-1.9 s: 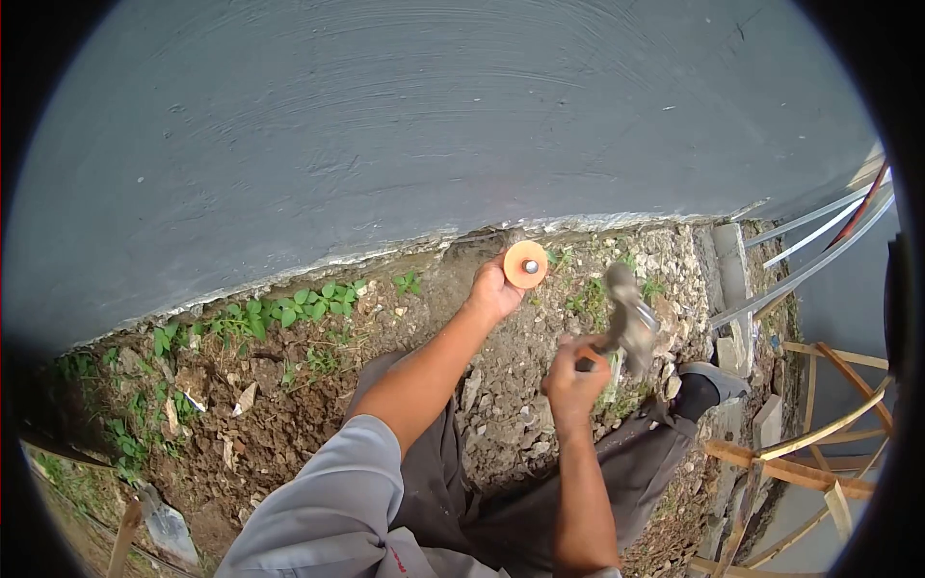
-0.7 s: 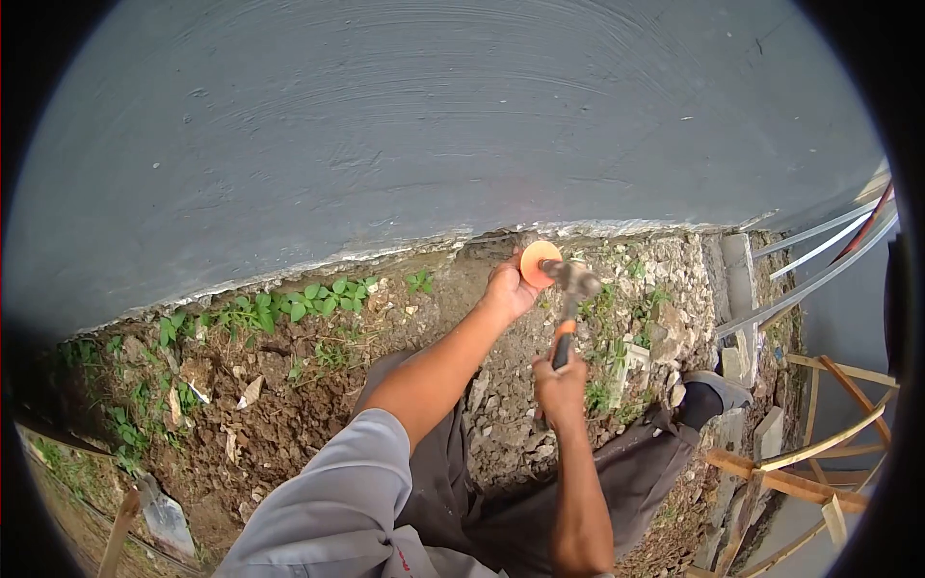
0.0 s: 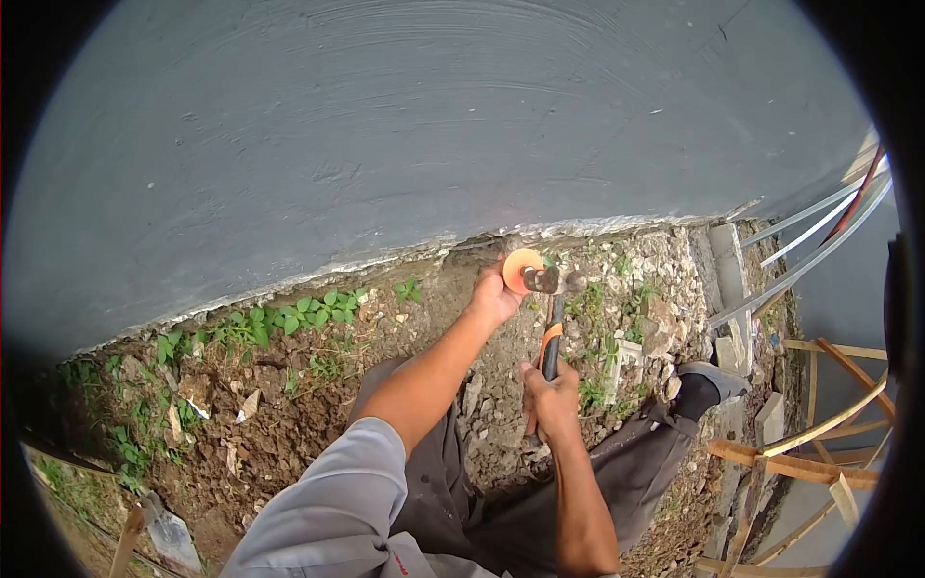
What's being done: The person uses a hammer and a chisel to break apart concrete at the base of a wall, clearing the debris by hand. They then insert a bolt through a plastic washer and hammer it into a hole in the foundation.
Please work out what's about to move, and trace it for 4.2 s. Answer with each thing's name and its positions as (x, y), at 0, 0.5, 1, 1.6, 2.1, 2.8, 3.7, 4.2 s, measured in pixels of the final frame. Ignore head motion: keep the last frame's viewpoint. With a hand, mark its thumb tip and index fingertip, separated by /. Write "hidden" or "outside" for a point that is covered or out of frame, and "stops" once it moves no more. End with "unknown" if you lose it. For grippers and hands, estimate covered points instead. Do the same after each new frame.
chisel with orange hand guard: (520, 270) (520, 264) (523, 268) (532, 353) (514, 349) (518, 319) (510, 285) (506, 267)
hammer with orange and black handle: (552, 334) (550, 343) (683, 396) (568, 430) (563, 425) (607, 454) (546, 353) (541, 350)
left hand: (501, 252)/(520, 251) (497, 251)/(514, 248) (498, 254)/(517, 252) (521, 324)/(524, 329) (518, 322)/(518, 327) (515, 285)/(518, 296) (497, 254)/(508, 263) (492, 245)/(505, 248)
right hand: (525, 365)/(535, 372) (525, 365)/(535, 370) (630, 357)/(622, 373) (543, 450)/(550, 459) (541, 446)/(547, 453) (576, 423)/(576, 435) (523, 362)/(531, 376) (518, 361)/(527, 375)

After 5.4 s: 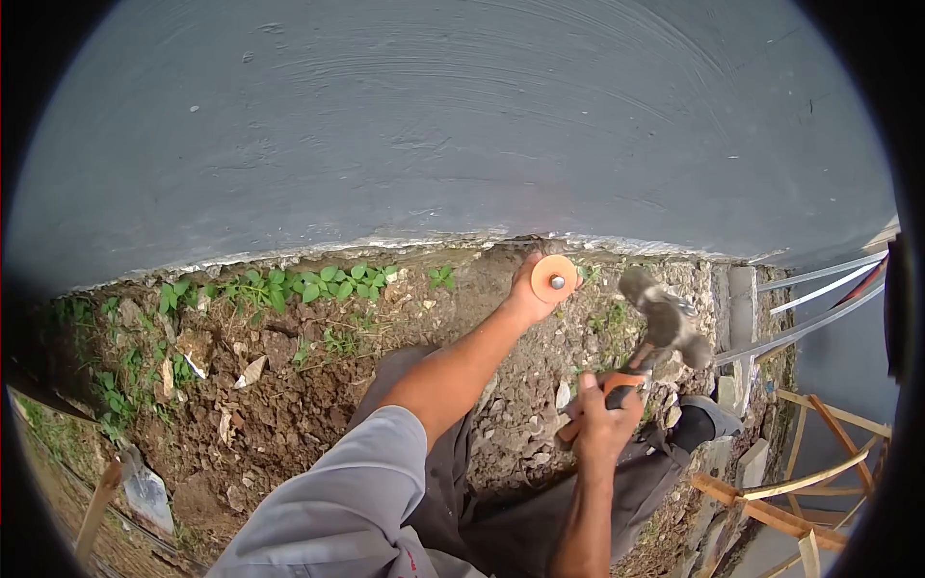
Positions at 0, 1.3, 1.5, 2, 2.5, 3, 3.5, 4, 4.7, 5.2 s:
chisel with orange hand guard: (554, 279) (563, 271) (564, 276) (563, 279) (563, 320) (565, 296) (569, 281) (570, 276) (566, 275) (561, 276)
hammer with orange and black handle: (626, 379) (803, 473) (569, 342) (672, 432) (639, 436) (770, 507) (736, 400) (617, 383) (758, 410) (631, 375)
left hand: (538, 249)/(552, 255) (538, 244)/(560, 249) (543, 250)/(563, 256) (540, 248)/(556, 256) (553, 291)/(558, 298) (547, 267)/(559, 273) (545, 254)/(564, 260) stops
right hand: (599, 383)/(603, 395) (787, 401)/(760, 419) (558, 364)/(564, 377) (638, 383)/(631, 394) (609, 427)/(604, 436) (782, 465)/(746, 464) (707, 382)/(694, 396) (589, 388)/(594, 404) (721, 392)/(715, 402) (592, 388)/(600, 399)

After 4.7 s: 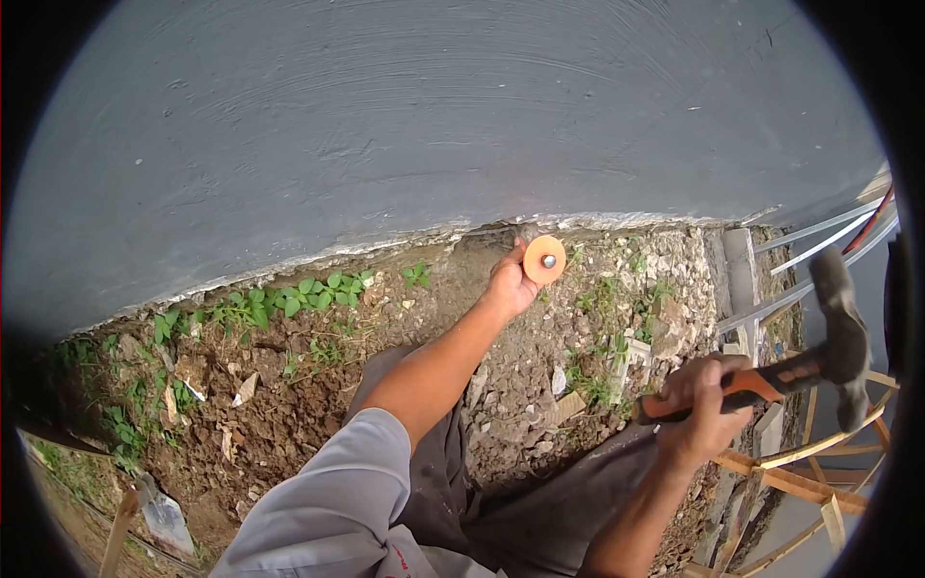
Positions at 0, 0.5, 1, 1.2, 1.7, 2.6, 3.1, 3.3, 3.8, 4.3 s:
chisel with orange hand guard: (543, 259) (539, 260) (536, 269) (534, 262) (533, 294) (527, 346) (529, 318) (536, 310) (541, 298) (541, 310)
hammer with orange and black handle: (752, 384) (611, 356) (558, 342) (773, 401) (565, 399) (573, 444) (574, 447) (643, 454) (605, 396) (577, 390)
left hand: (516, 239)/(535, 240) (516, 240)/(534, 243) (514, 242)/(533, 244) (510, 241)/(528, 242) (520, 261)/(526, 269) (534, 316)/(532, 323) (528, 285)/(529, 292) (529, 276)/(531, 285) (531, 263)/(533, 276) (534, 272)/(534, 285)
right hand: (706, 368)/(703, 379) (570, 374)/(580, 385) (530, 368)/(541, 381) (715, 369)/(709, 382) (538, 421)/(541, 430) (557, 441)/(555, 456) (560, 441)/(555, 455) (629, 444)/(615, 451) (581, 387)/(581, 404) (557, 386)/(562, 404)

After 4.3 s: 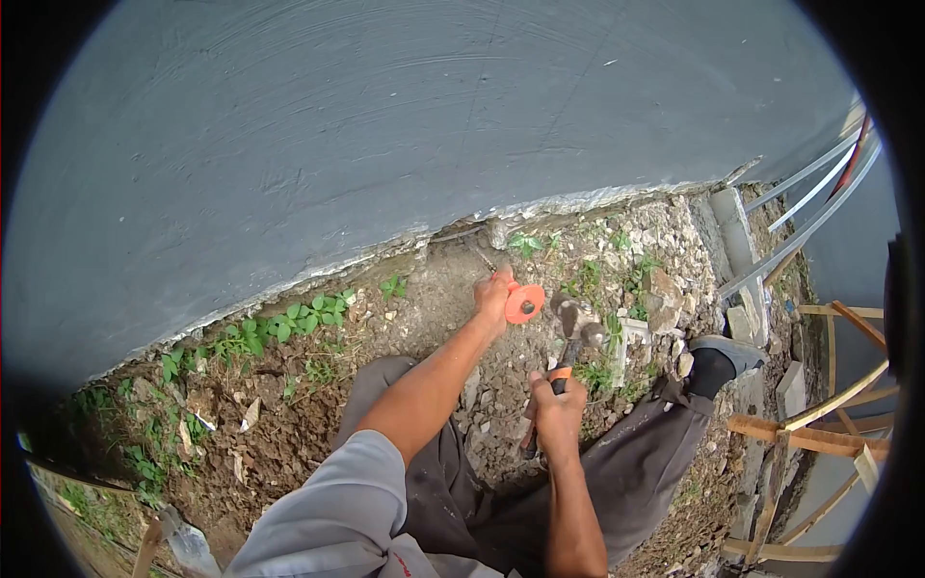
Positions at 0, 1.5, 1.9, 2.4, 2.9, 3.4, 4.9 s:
chisel with orange hand guard: (522, 302) (516, 268) (514, 270) (518, 281) (518, 280) (512, 272) (516, 255)
hammer with orange and black handle: (559, 376) (612, 377) (729, 386) (619, 369) (553, 360) (523, 341) (789, 360)
left hand: (508, 266)/(511, 279) (488, 244)/(500, 248) (489, 243)/(501, 249) (494, 251)/(504, 262) (494, 253)/(506, 261) (507, 255)/(512, 256) (490, 240)/(502, 239)
right hand: (539, 375)/(547, 392) (599, 354)/(593, 367) (693, 351)/(681, 369) (580, 371)/(590, 386) (527, 373)/(540, 388) (504, 367)/(512, 374) (742, 332)/(730, 340)

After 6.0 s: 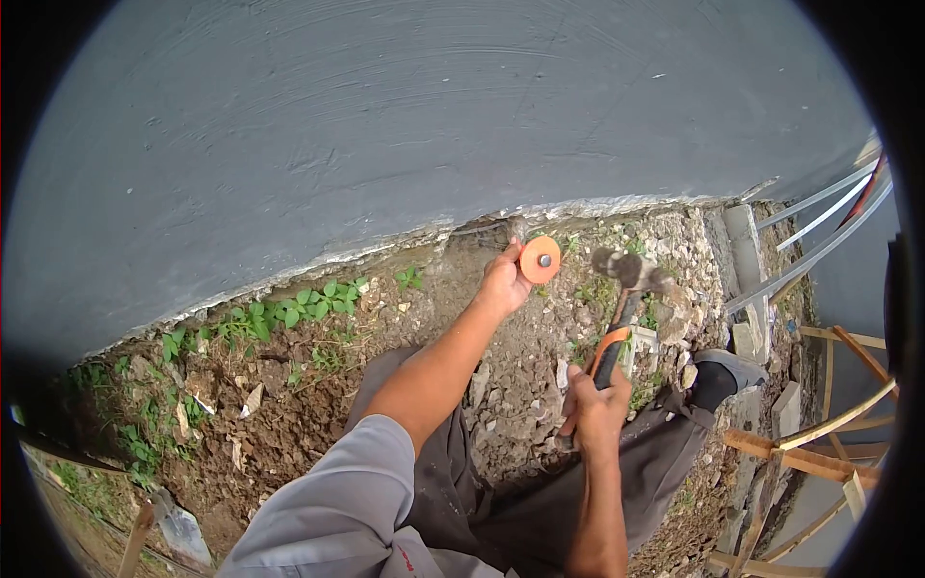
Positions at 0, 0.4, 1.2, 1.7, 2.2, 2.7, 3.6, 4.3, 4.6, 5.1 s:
chisel with orange hand guard: (539, 259) (538, 259) (531, 289) (527, 294) (537, 295) (534, 278) (535, 307) (520, 280) (519, 270) (520, 257)
hammer with orange and black handle: (613, 338) (553, 341) (558, 391) (611, 439) (553, 363) (553, 346) (577, 407) (543, 359) (710, 408) (659, 367)
left hand: (509, 239)/(527, 240) (512, 238)/(526, 239) (515, 259)/(520, 263) (513, 259)/(513, 268) (521, 248)/(527, 260) (515, 242)/(525, 254) (513, 271)/(520, 283) (499, 250)/(508, 255) (494, 243)/(507, 246) (489, 237)/(510, 235)
right hand: (575, 370)/(584, 380) (536, 366)/(544, 372) (530, 421)/(539, 429) (587, 433)/(590, 445) (531, 370)/(541, 386) (532, 354)/(542, 368) (550, 418)/(558, 429) (533, 368)/(536, 379) (670, 371)/(665, 383) (622, 363)/(621, 379)

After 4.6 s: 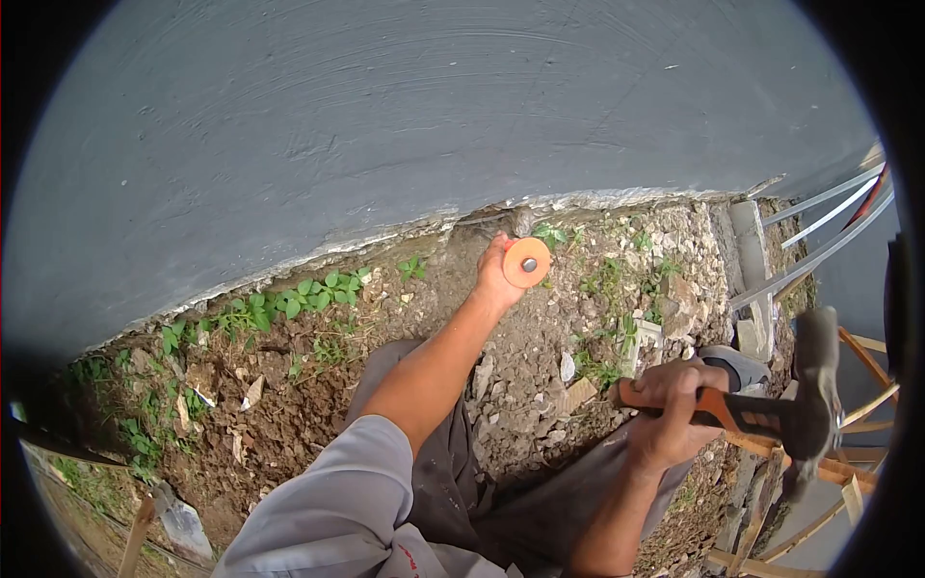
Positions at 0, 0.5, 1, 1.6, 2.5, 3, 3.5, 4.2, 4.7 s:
chisel with orange hand guard: (525, 262) (526, 249) (513, 238) (526, 280) (534, 295) (520, 263) (521, 264) (531, 258) (519, 248)
hammer with orange and black handle: (718, 409) (667, 365) (567, 349) (551, 384) (590, 432) (565, 357) (556, 349) (572, 349) (547, 351)
left hand: (499, 234)/(513, 237) (494, 227)/(516, 226) (489, 221)/(508, 217) (507, 250)/(517, 258) (526, 259)/(531, 269) (511, 229)/(521, 239) (510, 239)/(523, 245) (510, 233)/(525, 237) (496, 225)/(517, 229)
right hand: (679, 370)/(674, 382) (630, 360)/(628, 376) (540, 365)/(548, 376) (529, 411)/(538, 420) (570, 429)/(574, 440) (544, 362)/(550, 374) (535, 359)/(542, 371) (546, 355)/(557, 368) (528, 361)/(532, 373)

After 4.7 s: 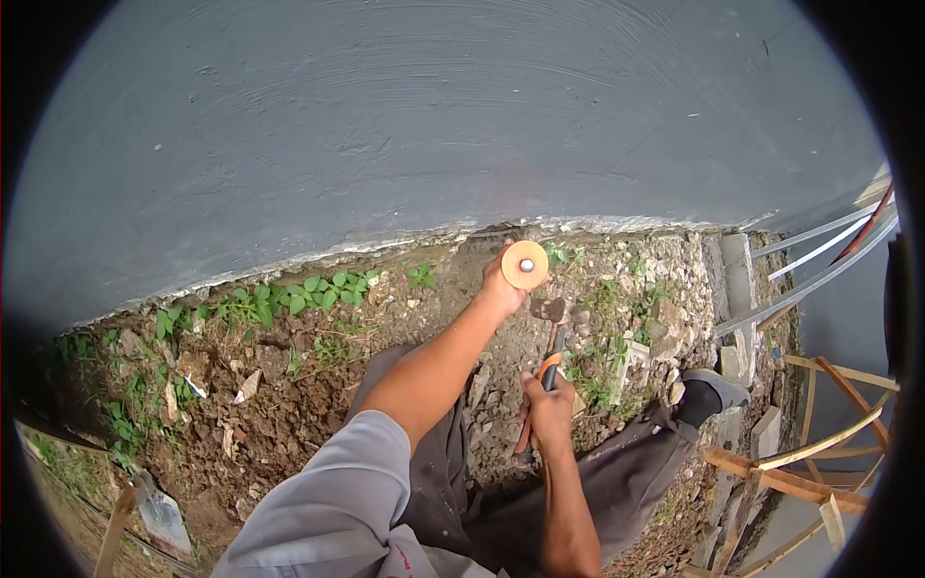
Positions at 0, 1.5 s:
chisel with orange hand guard: (525, 264) (522, 355)
hammer with orange and black handle: (549, 364) (668, 406)
left hand: (505, 240)/(525, 246) (536, 329)/(531, 333)
right hand: (531, 372)/(534, 383) (660, 385)/(652, 394)

